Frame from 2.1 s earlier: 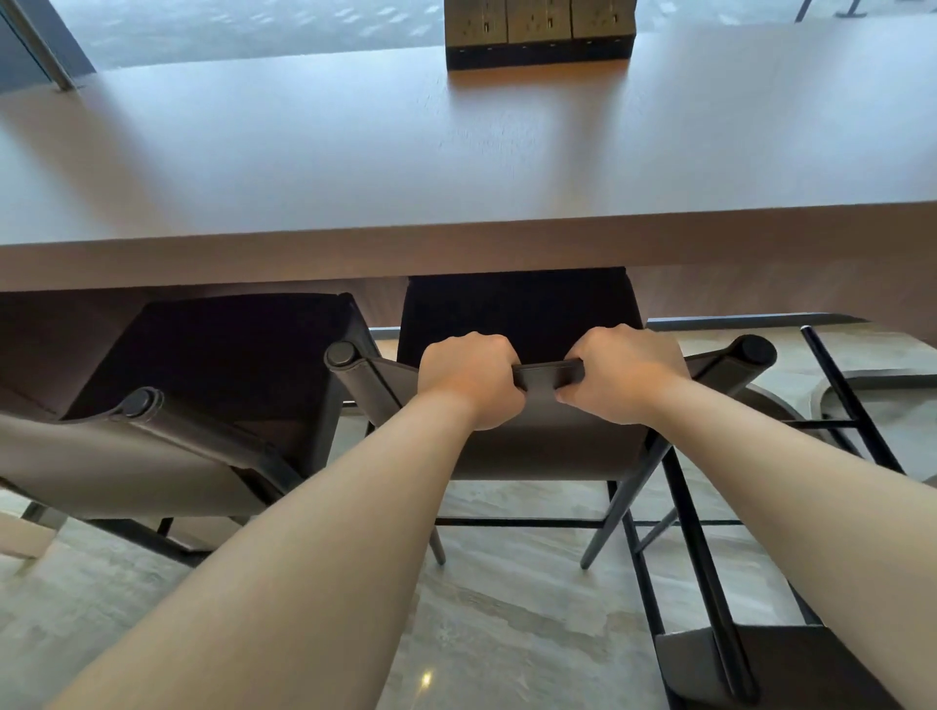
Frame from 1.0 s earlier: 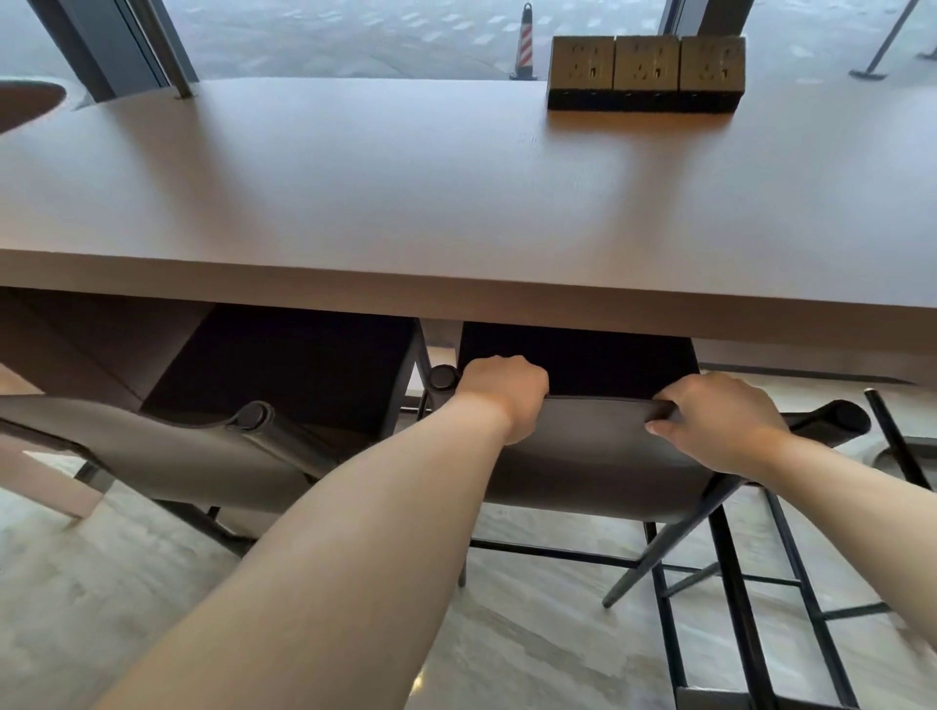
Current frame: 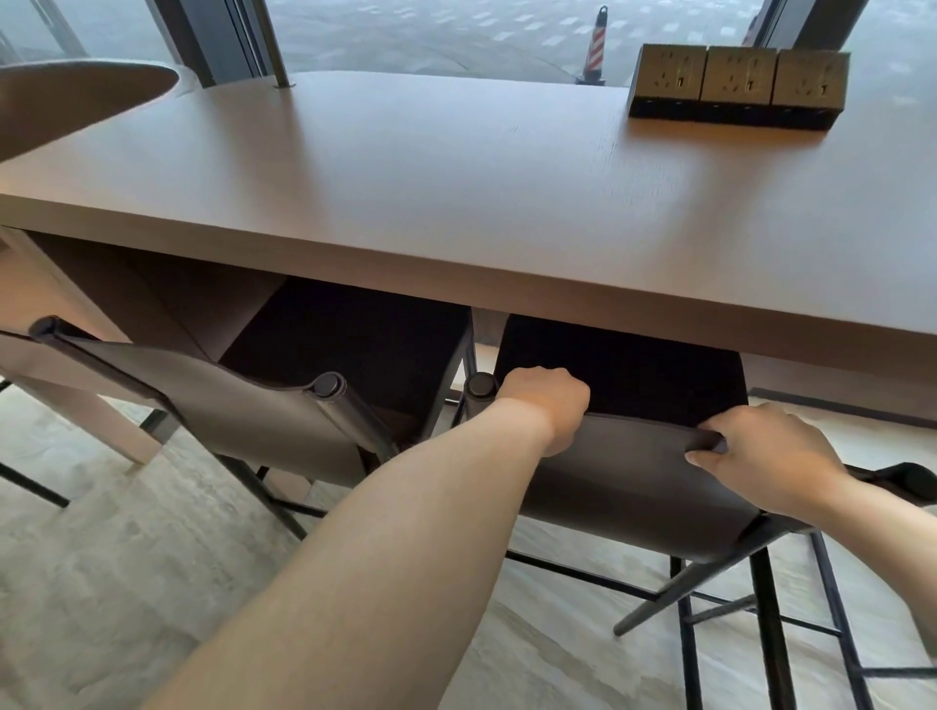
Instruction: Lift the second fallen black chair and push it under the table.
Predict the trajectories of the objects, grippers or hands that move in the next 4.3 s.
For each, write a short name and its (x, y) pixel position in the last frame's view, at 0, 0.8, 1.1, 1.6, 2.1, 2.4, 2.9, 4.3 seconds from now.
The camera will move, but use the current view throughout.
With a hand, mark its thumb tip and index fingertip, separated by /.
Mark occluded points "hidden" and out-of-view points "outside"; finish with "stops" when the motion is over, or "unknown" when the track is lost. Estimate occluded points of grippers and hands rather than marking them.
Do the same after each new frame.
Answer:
black bar chair with brown leather back: (621, 444) (614, 448) (616, 448) (609, 456) (621, 464) (622, 467) (611, 467) (588, 459)
left hand: (548, 408)/(554, 421) (490, 409)/(507, 411) (482, 402)/(494, 400) (481, 408)/(491, 410) (630, 444)/(623, 449) (625, 445)/(617, 446) (600, 447)/(599, 441) (925, 651)/(928, 546)
right hand: (682, 443)/(689, 451) (832, 494)/(820, 485) (839, 498)/(843, 494) (859, 492)/(836, 486) (692, 458)/(685, 460) (688, 461)/(684, 465) (669, 457)/(657, 459) outside

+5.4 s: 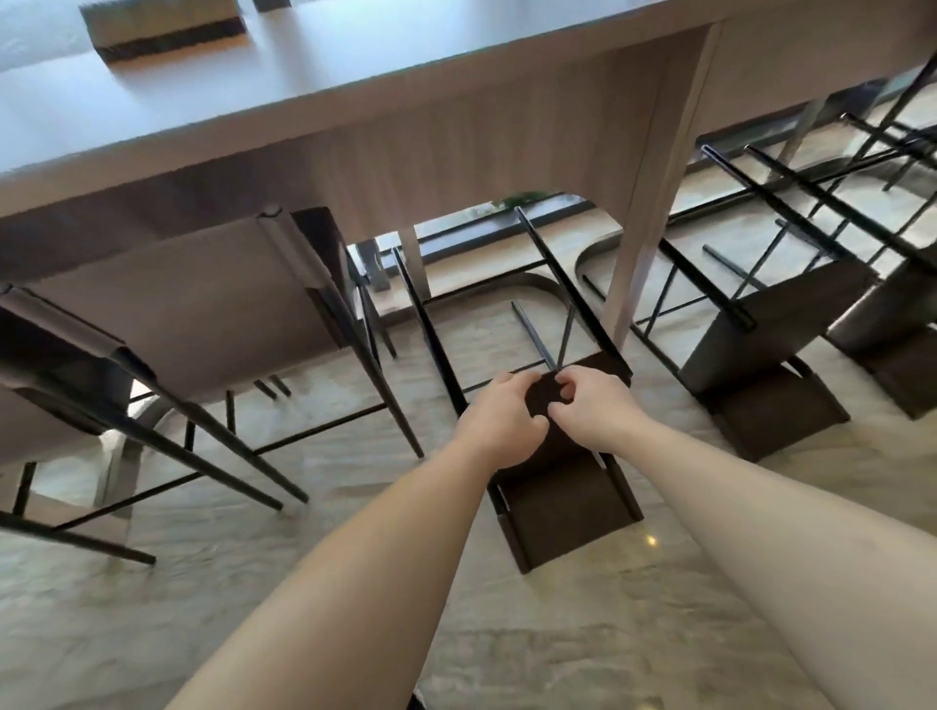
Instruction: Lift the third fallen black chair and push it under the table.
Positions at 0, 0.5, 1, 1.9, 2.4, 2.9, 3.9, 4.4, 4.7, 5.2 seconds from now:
black bar chair with brown leather back: (549, 425) (549, 425) (549, 425) (549, 425) (549, 425) (549, 425) (549, 425) (549, 425) (540, 418) (549, 389)
left hand: (540, 414)/(535, 366) (565, 412)/(563, 374) (587, 469)/(583, 441) (582, 538)/(574, 511) (575, 548)/(568, 509) (580, 545)/(581, 517) (566, 546)/(564, 521) (564, 538)/(565, 524) (575, 536)/(579, 537) (595, 519)/(599, 516)
right hand: (549, 402)/(555, 371) (581, 406)/(582, 377) (593, 471)/(592, 456) (579, 536)/(574, 504) (579, 546)/(569, 502) (583, 543)/(576, 511) (601, 530)/(585, 510) (592, 528)/(572, 507) (602, 523)/(580, 503) (631, 505)/(607, 501)

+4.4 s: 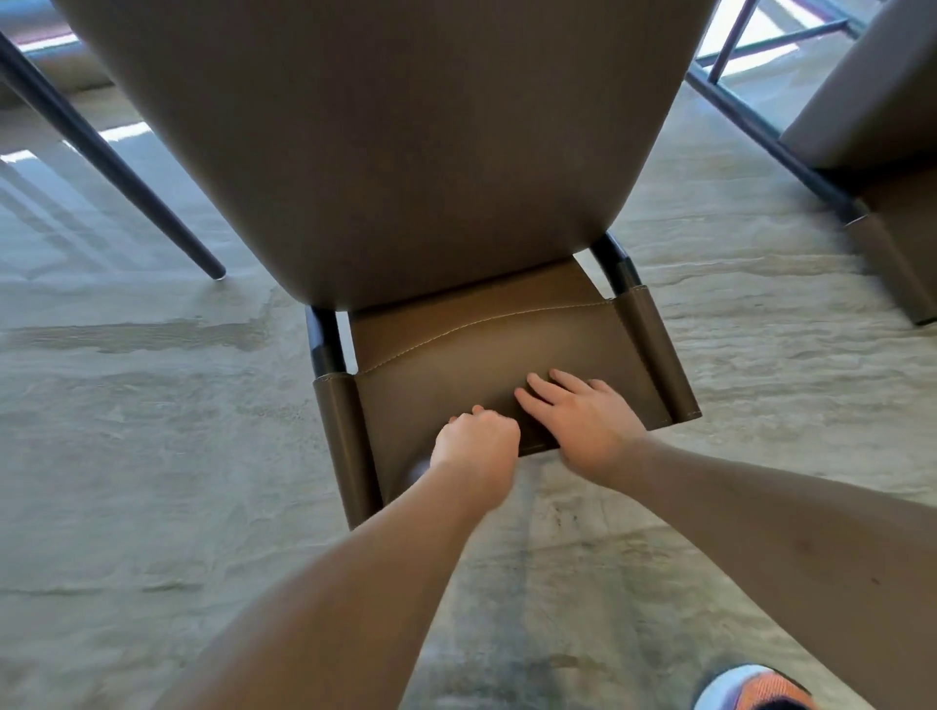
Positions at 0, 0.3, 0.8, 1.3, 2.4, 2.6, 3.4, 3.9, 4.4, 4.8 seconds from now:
black bar chair with brown leather back: (432, 183) (433, 115) outside outside outside hidden hidden hidden hidden outside
left hand: (481, 449)/(492, 419) (498, 442)/(511, 445) unknown
right hand: (556, 430)/(514, 381) (589, 411)/(529, 353) unknown

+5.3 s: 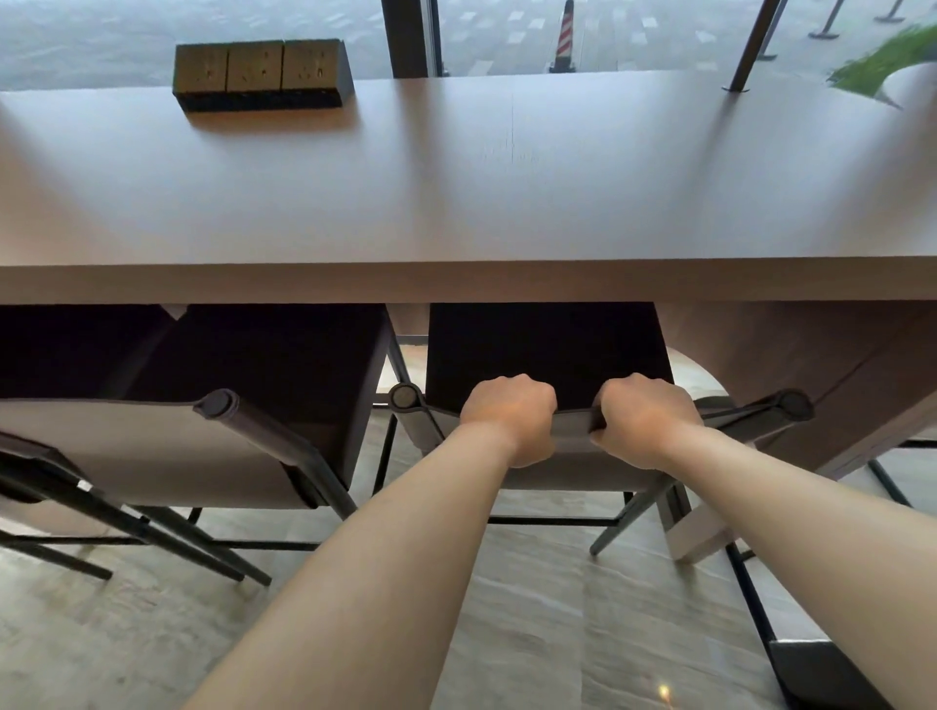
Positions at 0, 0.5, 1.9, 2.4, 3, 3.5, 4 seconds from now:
left hand: (533, 421)/(533, 435) (519, 428)/(516, 443) (533, 401)/(534, 411) (538, 405)/(536, 413) (528, 398)/(533, 406) (532, 402)/(536, 409) (576, 407)/(565, 417)
right hand: (598, 424)/(602, 431) (591, 429)/(589, 431) (594, 403)/(599, 409) (592, 404)/(595, 413) (580, 399)/(586, 402) (585, 406)/(593, 407) (590, 409)/(600, 422)

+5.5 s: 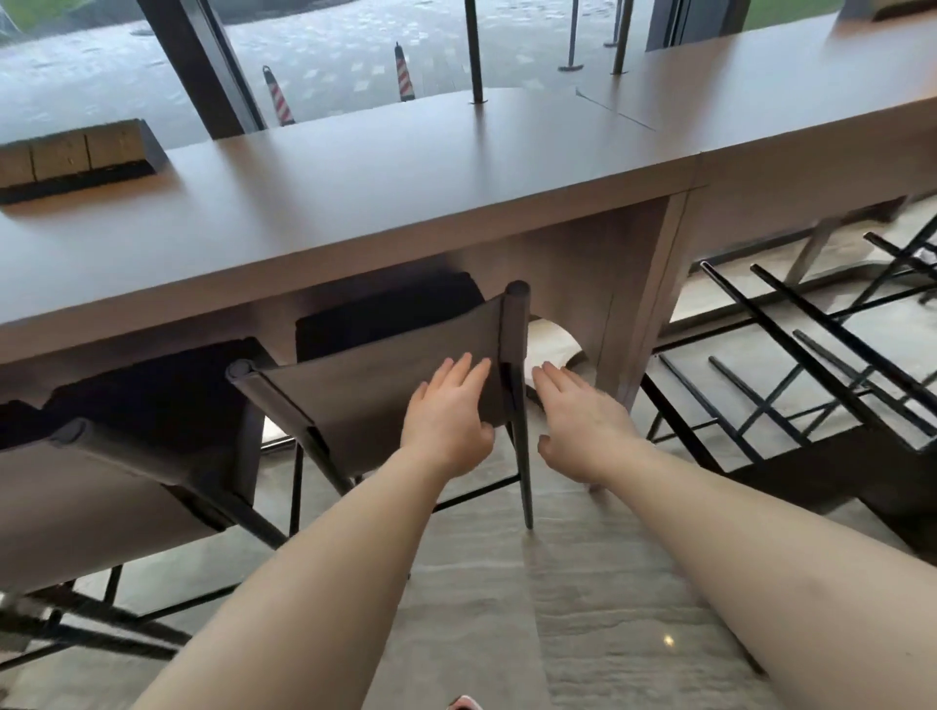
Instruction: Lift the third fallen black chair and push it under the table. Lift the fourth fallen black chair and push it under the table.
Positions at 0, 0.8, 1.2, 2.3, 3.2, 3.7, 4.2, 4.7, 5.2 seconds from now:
black bar chair with brown leather back: (827, 476) (827, 476) (827, 476) (827, 476) (827, 476) (827, 476) (827, 476) (793, 536) (814, 517)
left hand: (484, 418)/(483, 349) outside outside (857, 587)/(853, 563) (809, 647)/(793, 591) (808, 638)/(799, 599) (813, 637)/(800, 602) (793, 640)/(790, 602) (814, 632)/(813, 593)
right hand: (541, 430)/(533, 364) outside outside (898, 610)/(886, 587) (823, 642)/(796, 587) (823, 635)/(797, 590) (822, 627)/(802, 589) (823, 625)/(795, 594) (854, 611)/(819, 583)

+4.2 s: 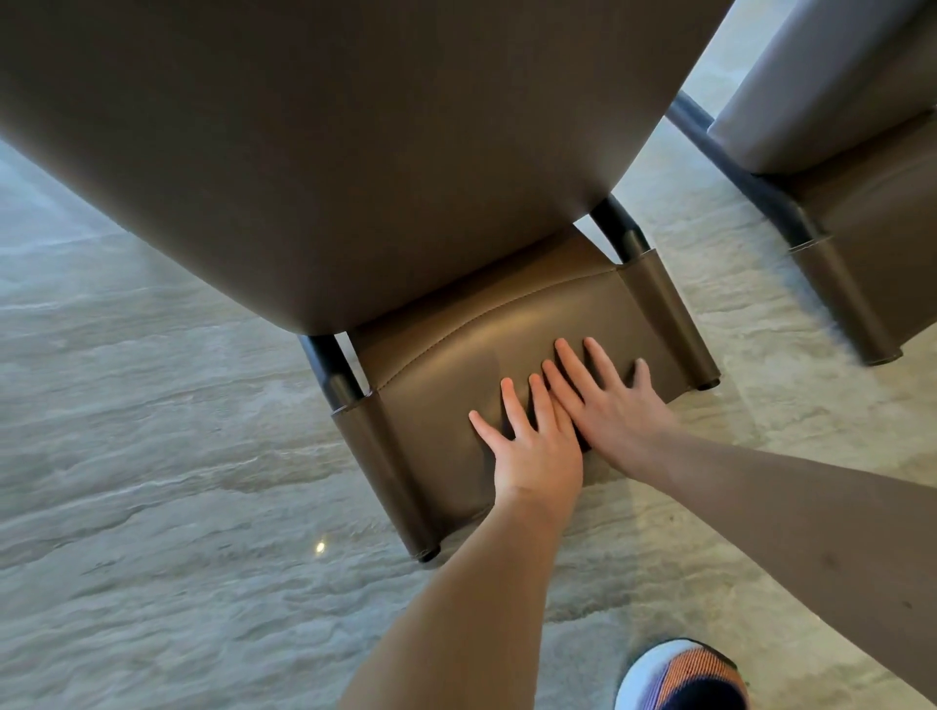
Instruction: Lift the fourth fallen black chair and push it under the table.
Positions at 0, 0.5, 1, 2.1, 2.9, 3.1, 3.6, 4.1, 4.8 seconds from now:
black bar chair with brown leather back: (410, 183) (398, 151) outside hidden hidden hidden hidden hidden hidden
left hand: (556, 449)/(544, 383) (510, 467)/(516, 389) (475, 481)/(504, 360) unknown
right hand: (581, 423)/(551, 356) (576, 423)/(533, 369) (610, 393)/(532, 328) unknown

